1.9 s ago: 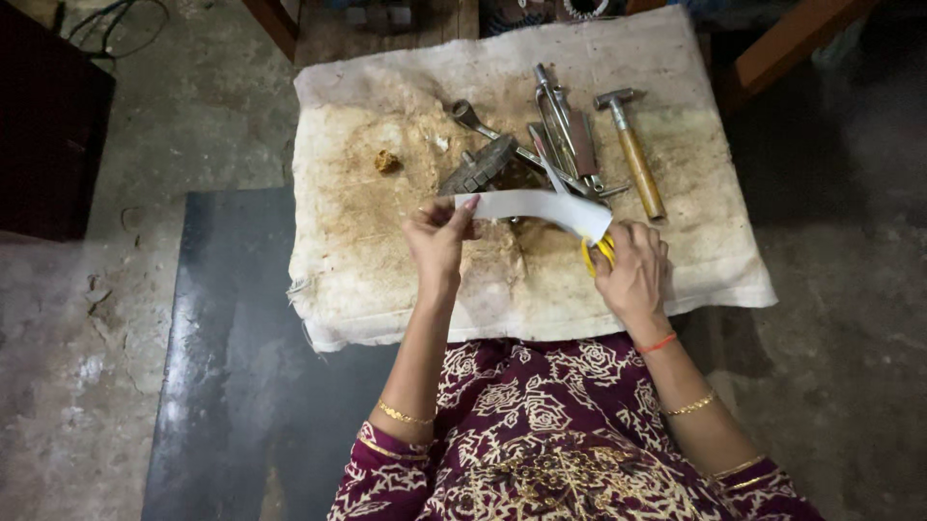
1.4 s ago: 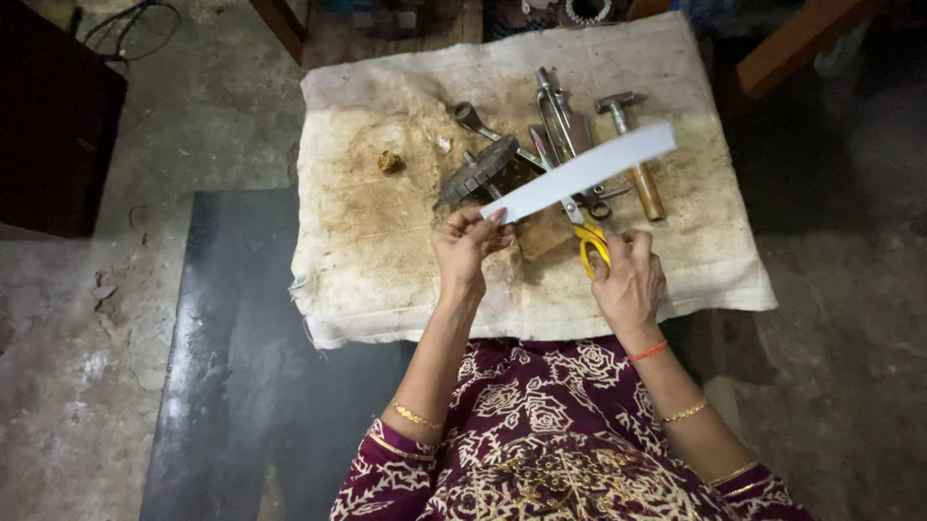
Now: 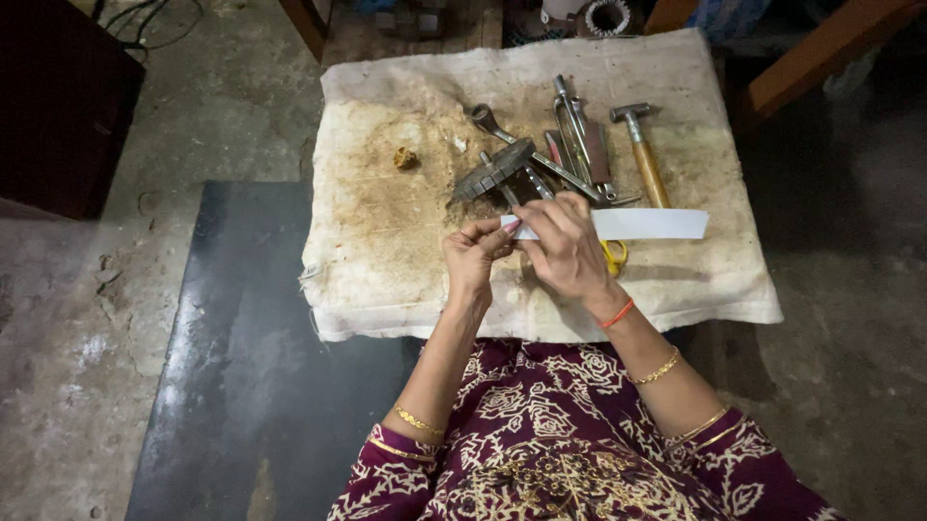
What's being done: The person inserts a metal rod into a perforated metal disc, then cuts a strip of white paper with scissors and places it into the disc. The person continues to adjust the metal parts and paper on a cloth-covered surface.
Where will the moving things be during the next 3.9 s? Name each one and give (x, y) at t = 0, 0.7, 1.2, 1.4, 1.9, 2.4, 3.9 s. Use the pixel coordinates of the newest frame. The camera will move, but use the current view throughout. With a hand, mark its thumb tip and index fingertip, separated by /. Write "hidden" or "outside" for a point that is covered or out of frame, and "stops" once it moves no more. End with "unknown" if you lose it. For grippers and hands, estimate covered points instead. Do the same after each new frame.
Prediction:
long white paper strip: (608, 224) (592, 238) (591, 253) (608, 240) (610, 227) (608, 226) (586, 194)
slotted metal disc with shaft: (494, 169) (494, 169) (494, 169) (492, 168) (514, 155) (500, 136) (493, 130)
left hand: (505, 229)/(505, 223) (501, 218)/(501, 210) (493, 206)/(490, 207) (496, 208)/(466, 167) (500, 179)/(491, 160) (491, 148)/(466, 140) (483, 161)/(473, 122)
right hand: (525, 241)/(518, 208) (509, 224)/(509, 216) (510, 226)/(513, 217) (522, 202)/(534, 199) (535, 178)/(548, 177) (538, 164)/(547, 169) (499, 144)/(515, 135)

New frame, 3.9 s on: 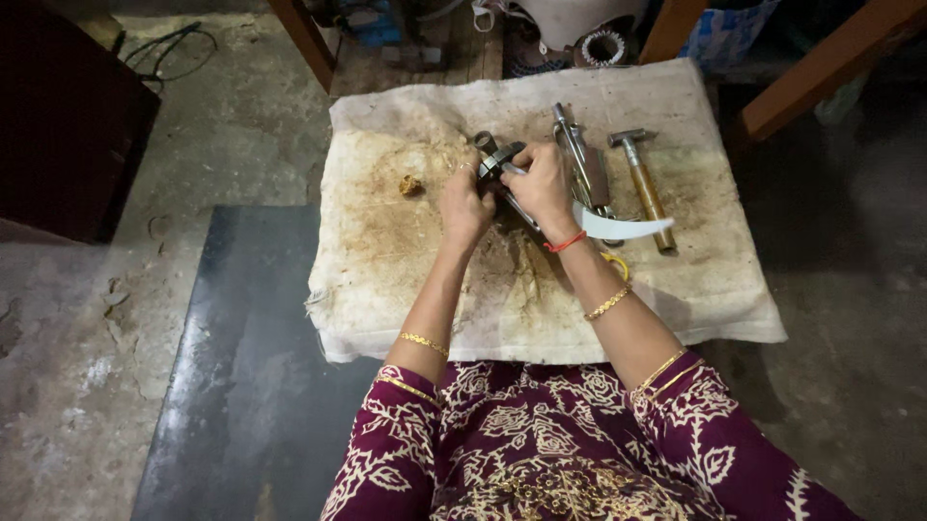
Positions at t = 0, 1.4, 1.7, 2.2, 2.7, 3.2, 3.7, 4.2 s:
long white paper strip: (588, 221) (582, 233) (582, 236) (583, 241) (578, 234) (579, 230) (577, 236) (601, 263)
slotted metal disc with shaft: (498, 164) (499, 172) (501, 169) (505, 171) (498, 168) (497, 167) (501, 176) (518, 195)
left hand: (489, 190)/(478, 154) (494, 191)/(493, 157) (494, 193)/(492, 157) (493, 199)/(498, 163) (490, 186)/(479, 153) (490, 186)/(475, 152) (489, 200)/(484, 167) (502, 224)/(500, 188)
right hand: (504, 175)/(519, 166) (509, 184)/(520, 181) (509, 187)/(523, 178) (511, 186)/(521, 174) (503, 192)/(518, 174) (499, 188)/(516, 174) (510, 188)/(516, 178) (532, 219)/(539, 211)

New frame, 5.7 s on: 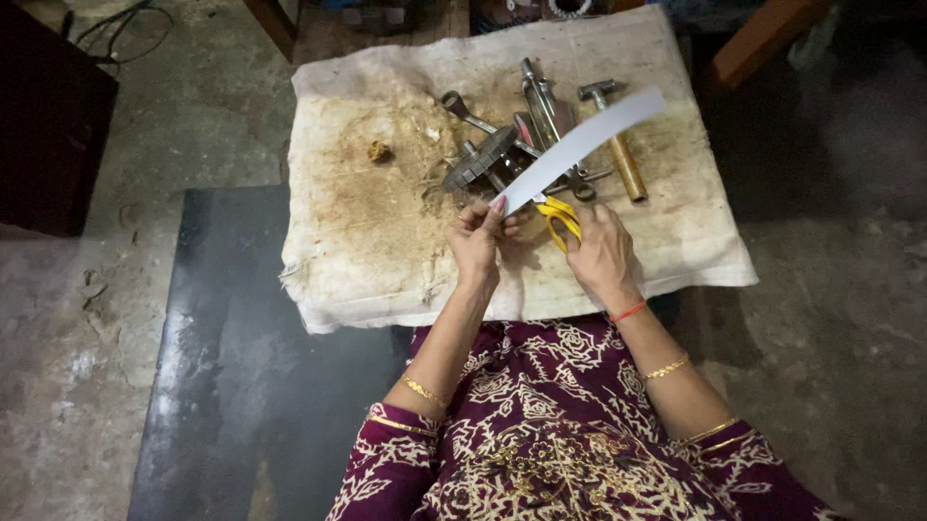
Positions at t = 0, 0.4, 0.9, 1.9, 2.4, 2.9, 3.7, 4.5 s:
long white paper strip: (574, 146) (571, 136) (576, 136) (586, 128) (640, 144) (631, 151) (636, 155) (640, 158)
yellow-handled scissors: (542, 200) (543, 204) (576, 268) (588, 278) (574, 249) (568, 241) stops
left hand: (498, 201)/(498, 208) (501, 201)/(501, 204) (501, 192)/(503, 194) (520, 179)/(522, 185) (541, 191)/(540, 196) (536, 192)/(537, 199) (538, 192)/(540, 198) (544, 193)/(545, 200)
right hand: (565, 228)/(579, 214) (564, 230)/(572, 215) (605, 313)/(602, 285) (608, 322)/(598, 309) (591, 289)/(583, 279) (584, 277)/(577, 274) stops

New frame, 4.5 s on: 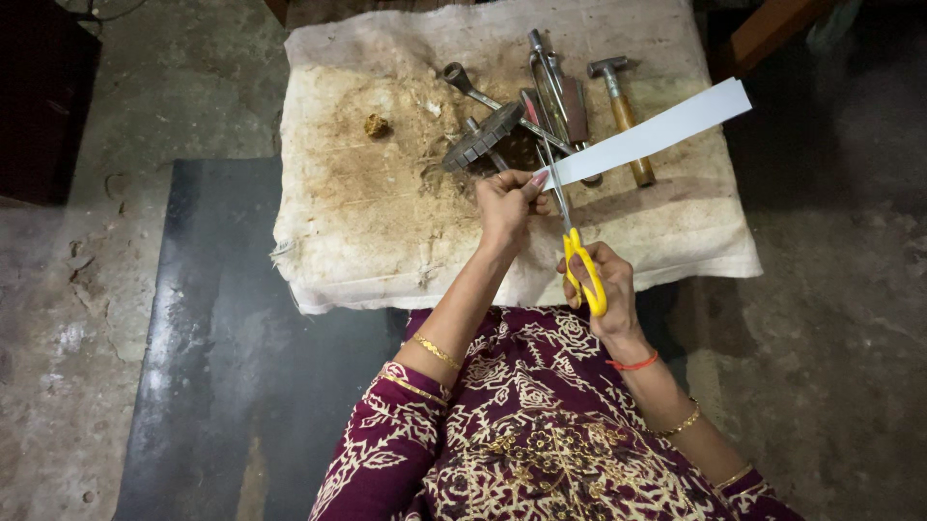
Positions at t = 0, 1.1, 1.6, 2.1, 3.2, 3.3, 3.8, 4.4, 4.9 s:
long white paper strip: (643, 139) (631, 167) (631, 167) (621, 170) stops
yellow-handled scissors: (568, 224) (565, 220) (599, 177) stops
slotted metal disc with shaft: (484, 136) (484, 136) (484, 136) (484, 136) (484, 136) (484, 136) (492, 131) (465, 112) (459, 113)
small white paper piece: hidden (542, 186) (530, 185) (535, 188) (520, 180) (522, 178) (526, 163) (525, 169) (521, 100)
left hand: (541, 173)/(542, 181) (536, 180)/(534, 189) (528, 182)/(526, 186) (529, 197)/(529, 186) (516, 176)/(511, 165) (517, 176)/(512, 165) (499, 178)/(460, 118) (463, 136)/(445, 119) (462, 141)/(460, 137)
right hand: (576, 256)/(572, 264) (573, 247)/(572, 259) (595, 206)/(619, 195) (557, 198)/(554, 154) (521, 193)/(526, 170) (520, 193)/(524, 170) (521, 168)/(530, 163) (528, 169)/(532, 172) (523, 102)/(527, 102)

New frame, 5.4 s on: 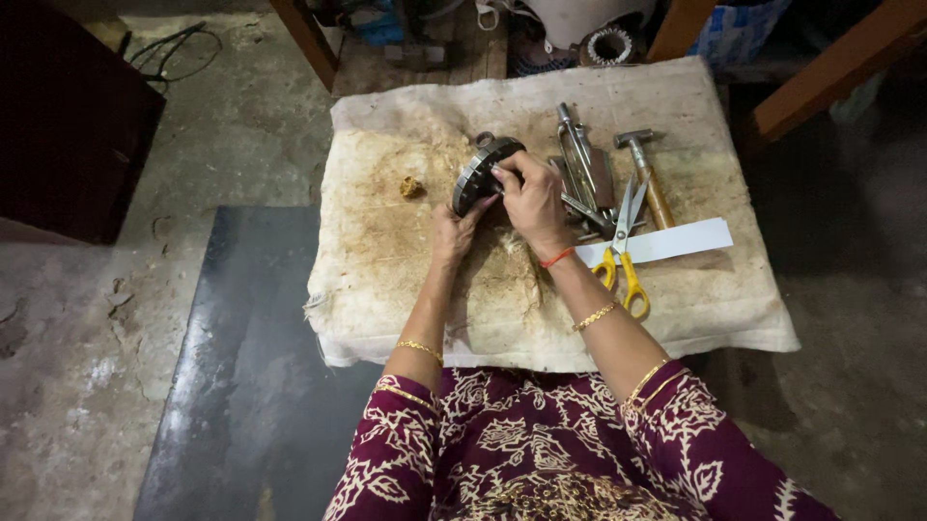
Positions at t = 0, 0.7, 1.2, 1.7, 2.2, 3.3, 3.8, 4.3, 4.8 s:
slotted metal disc with shaft: (487, 175) (487, 176) (483, 176) (484, 178) (492, 182) (539, 189) stops
left hand: (489, 200)/(490, 197) (492, 201)/(490, 198) (492, 202)/(491, 198) (493, 203)/(490, 200) (495, 205)/(490, 201) (539, 216)/(531, 175) (529, 212)/(529, 181) (526, 211)/(519, 178) (522, 213)/(522, 187)
right hand: (498, 169)/(504, 168) (497, 168)/(502, 165) (496, 167)/(502, 164) (491, 168)/(499, 166) (509, 177)/(514, 172) (547, 224)/(560, 188) (539, 220)/(555, 189) (547, 206)/(552, 188) (544, 200)/(549, 194)

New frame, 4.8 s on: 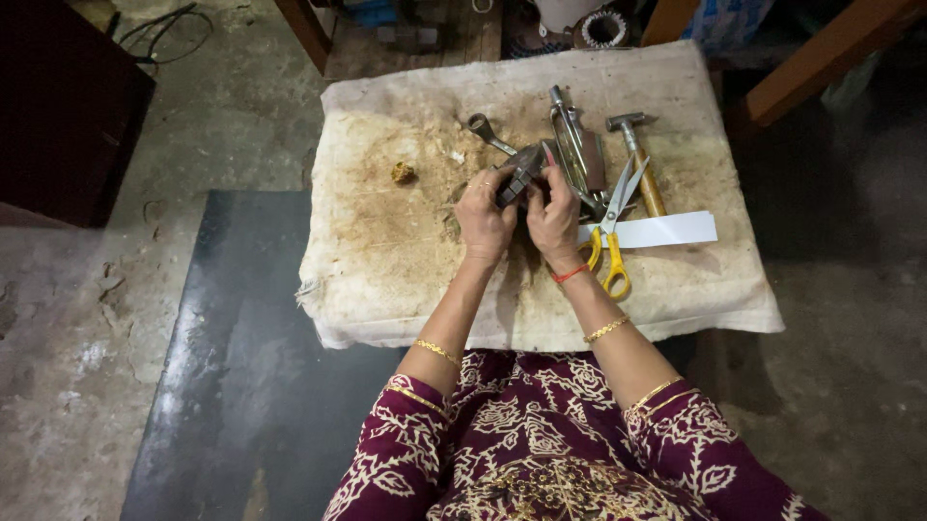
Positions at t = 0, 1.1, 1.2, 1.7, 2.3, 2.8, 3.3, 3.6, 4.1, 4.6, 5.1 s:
yellow-handled scissors: (608, 223) (608, 223) (608, 223) (602, 223) (600, 225) (604, 229) (609, 232) (595, 244) (582, 265) (581, 260) (583, 257)
small white paper piece: hidden (549, 208) (556, 214) (536, 230) (538, 229) (538, 234) (547, 227) (554, 215) (561, 201) (565, 201) (569, 204)
left hand: (510, 197)/(509, 170) (534, 215)/(512, 188) (550, 221)/(536, 200) (532, 226)/(535, 225) (530, 227)/(533, 223) (531, 228)/(534, 228) (539, 221)/(542, 222) (545, 211)/(549, 208) (550, 198)/(555, 200) (556, 200)/(561, 201) (560, 204)/(563, 205)
right hand: (533, 184)/(537, 177) (564, 210)/(567, 208) (568, 216)/(568, 212) (577, 274)/(604, 245) (570, 282)/(604, 247) (594, 270)/(624, 249) (595, 287)/(617, 261) (598, 307)/(613, 267) (565, 323)/(605, 269) (566, 316)/(604, 263) (569, 310)/(603, 264)

